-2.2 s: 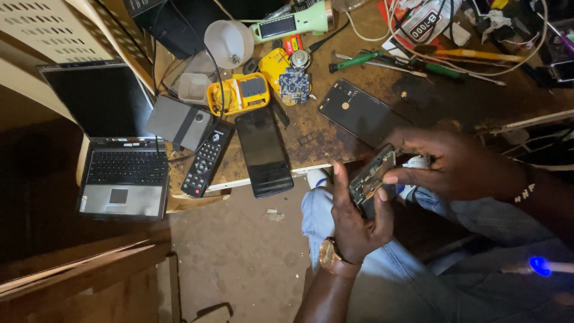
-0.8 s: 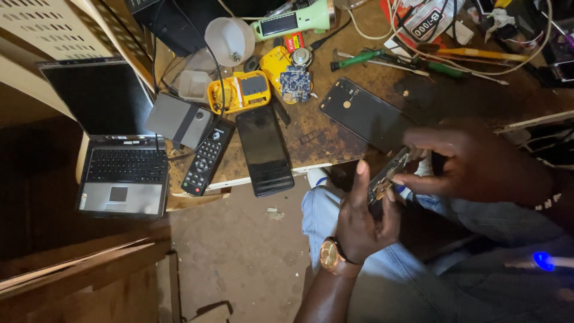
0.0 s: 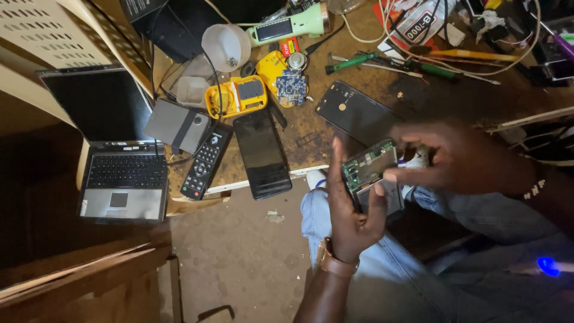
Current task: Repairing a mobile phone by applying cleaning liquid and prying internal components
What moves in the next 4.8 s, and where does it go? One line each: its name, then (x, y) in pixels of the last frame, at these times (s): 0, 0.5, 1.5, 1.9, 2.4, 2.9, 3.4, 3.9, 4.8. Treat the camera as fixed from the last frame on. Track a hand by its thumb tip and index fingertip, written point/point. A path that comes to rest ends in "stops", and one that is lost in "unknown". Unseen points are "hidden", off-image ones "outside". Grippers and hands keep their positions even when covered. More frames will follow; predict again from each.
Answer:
left hand: (378, 187)/(337, 146) (375, 186)/(334, 147) (363, 177)/(330, 138) (368, 180)/(334, 142) (364, 179)/(331, 137) (362, 182)/(334, 137) (364, 178)/(335, 135) (364, 174)/(328, 129) (378, 171)/(361, 138)
right hand: (387, 177)/(398, 167) (376, 180)/(377, 169) (373, 175)/(381, 172) (376, 176)/(381, 168) (370, 180)/(362, 158) (371, 176)/(369, 161) (373, 175)/(369, 155) (374, 170)/(365, 148) (384, 171)/(384, 158)

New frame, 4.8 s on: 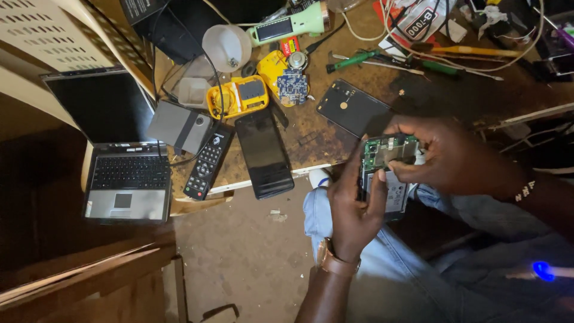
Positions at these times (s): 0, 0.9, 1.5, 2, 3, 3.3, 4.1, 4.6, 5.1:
left hand: (380, 172)/(363, 139) (382, 179)/(373, 141) (379, 179)/(370, 141) (376, 174)/(371, 144) (371, 169)/(371, 146) (373, 174)/(368, 142) (377, 169)/(375, 152) (377, 170)/(379, 153) (374, 168)/(373, 150)
right hand: (387, 171)/(386, 158) (389, 177)/(386, 162) (385, 173)/(383, 161) (381, 174)/(386, 162) (378, 171)/(376, 150) (378, 169)/(372, 151) (395, 166)/(376, 144) (379, 173)/(381, 152) (380, 169)/(382, 153)

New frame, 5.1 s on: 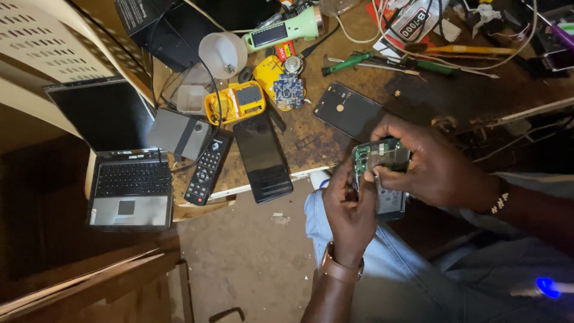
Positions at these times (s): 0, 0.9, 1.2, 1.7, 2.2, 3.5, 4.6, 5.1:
smartphone with exposed circuit board: (380, 179) (372, 179) (375, 179) (372, 178) (372, 174) (381, 173) (385, 194) (380, 193)
left hand: (367, 171)/(366, 152) (358, 169)/(354, 147) (362, 170)/(358, 148) (359, 168)/(357, 146) (362, 169)/(346, 145) (357, 190)/(328, 136) (344, 180)/(343, 178) (344, 178)/(339, 176)
right hand: (374, 171)/(375, 155) (388, 160)/(367, 140) (383, 166)/(369, 142) (376, 170)/(370, 140) (376, 165)/(365, 121) (388, 212)/(359, 124) (401, 212)/(353, 193) (382, 183)/(382, 189)

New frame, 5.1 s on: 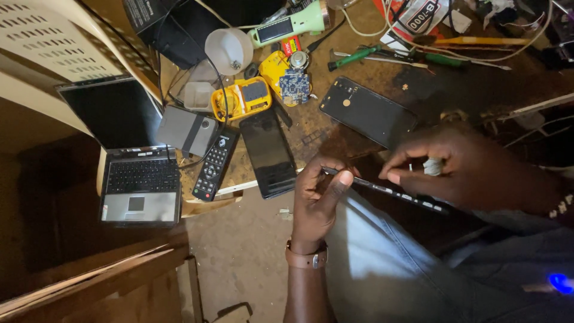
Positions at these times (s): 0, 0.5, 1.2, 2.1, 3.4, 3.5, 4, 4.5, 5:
smartphone with exposed circuit board: (386, 189) (390, 186) (389, 186) (395, 195) stops
left hand: (349, 174)/(344, 173) (355, 171)/(350, 171) (356, 170)/(354, 172) stops
right hand: (388, 179)/(388, 185) (385, 184)/(386, 186) (386, 184)/(391, 191) (390, 193)/(368, 166) (390, 194)/(385, 177) (390, 193)/(385, 178) (390, 194)/(386, 176) (390, 193)/(387, 177) (387, 189)/(382, 175)

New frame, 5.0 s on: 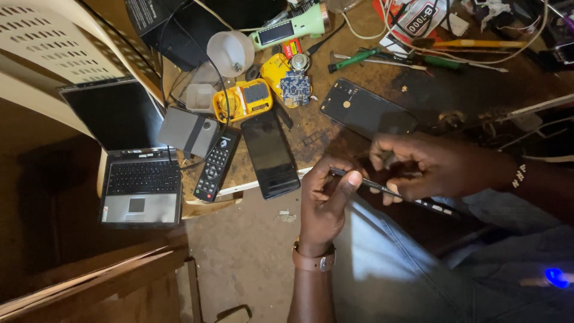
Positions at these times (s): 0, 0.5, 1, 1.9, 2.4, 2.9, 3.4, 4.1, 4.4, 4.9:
smartphone with exposed circuit board: (394, 193) (387, 185) (391, 164) (390, 165) (390, 166) (389, 166) (390, 165) (376, 158) (368, 170) (378, 176)
left hand: (356, 172)/(354, 176) (350, 166)/(350, 166) (297, 173)/(335, 169) (311, 174)/(336, 130) (313, 174)/(339, 132) (313, 176)/(342, 135) (313, 175)/(345, 134) (365, 171)/(319, 129) (358, 165)/(364, 150) (372, 187)/(366, 161)
right hand: (387, 188)/(382, 175) (381, 184)/(366, 178) (409, 141)/(382, 130) (408, 150)/(372, 147) (406, 152)/(367, 161) (411, 155)/(371, 158) (410, 158)/(368, 153) (395, 157)/(363, 132) (385, 165)/(371, 141) (396, 168)/(387, 153)

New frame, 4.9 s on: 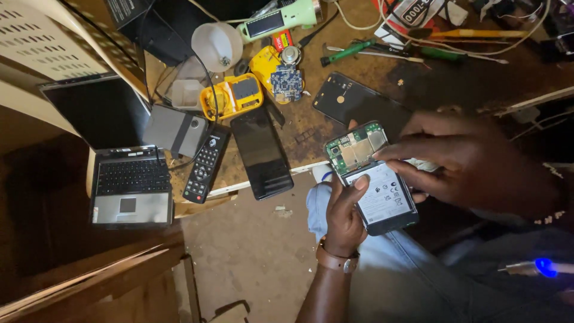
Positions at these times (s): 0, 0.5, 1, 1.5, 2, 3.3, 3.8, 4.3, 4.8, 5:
left hand: (366, 189)/(359, 161) (369, 191)/(368, 176) (371, 180)/(369, 150) (374, 193)/(371, 177) (369, 179)/(342, 130) (359, 183)/(351, 130) (358, 182)/(359, 136) (355, 173)/(354, 135) (357, 181)/(337, 131) (357, 184)/(341, 135)
right hand: (390, 169)/(381, 154) (387, 173)/(379, 162) (384, 172)/(378, 162) (387, 177)/(374, 163) (384, 163)/(380, 151) (384, 172)/(370, 158) (380, 171)/(372, 158) (383, 190)/(369, 182) (374, 174)/(357, 142) (374, 173)/(364, 162)

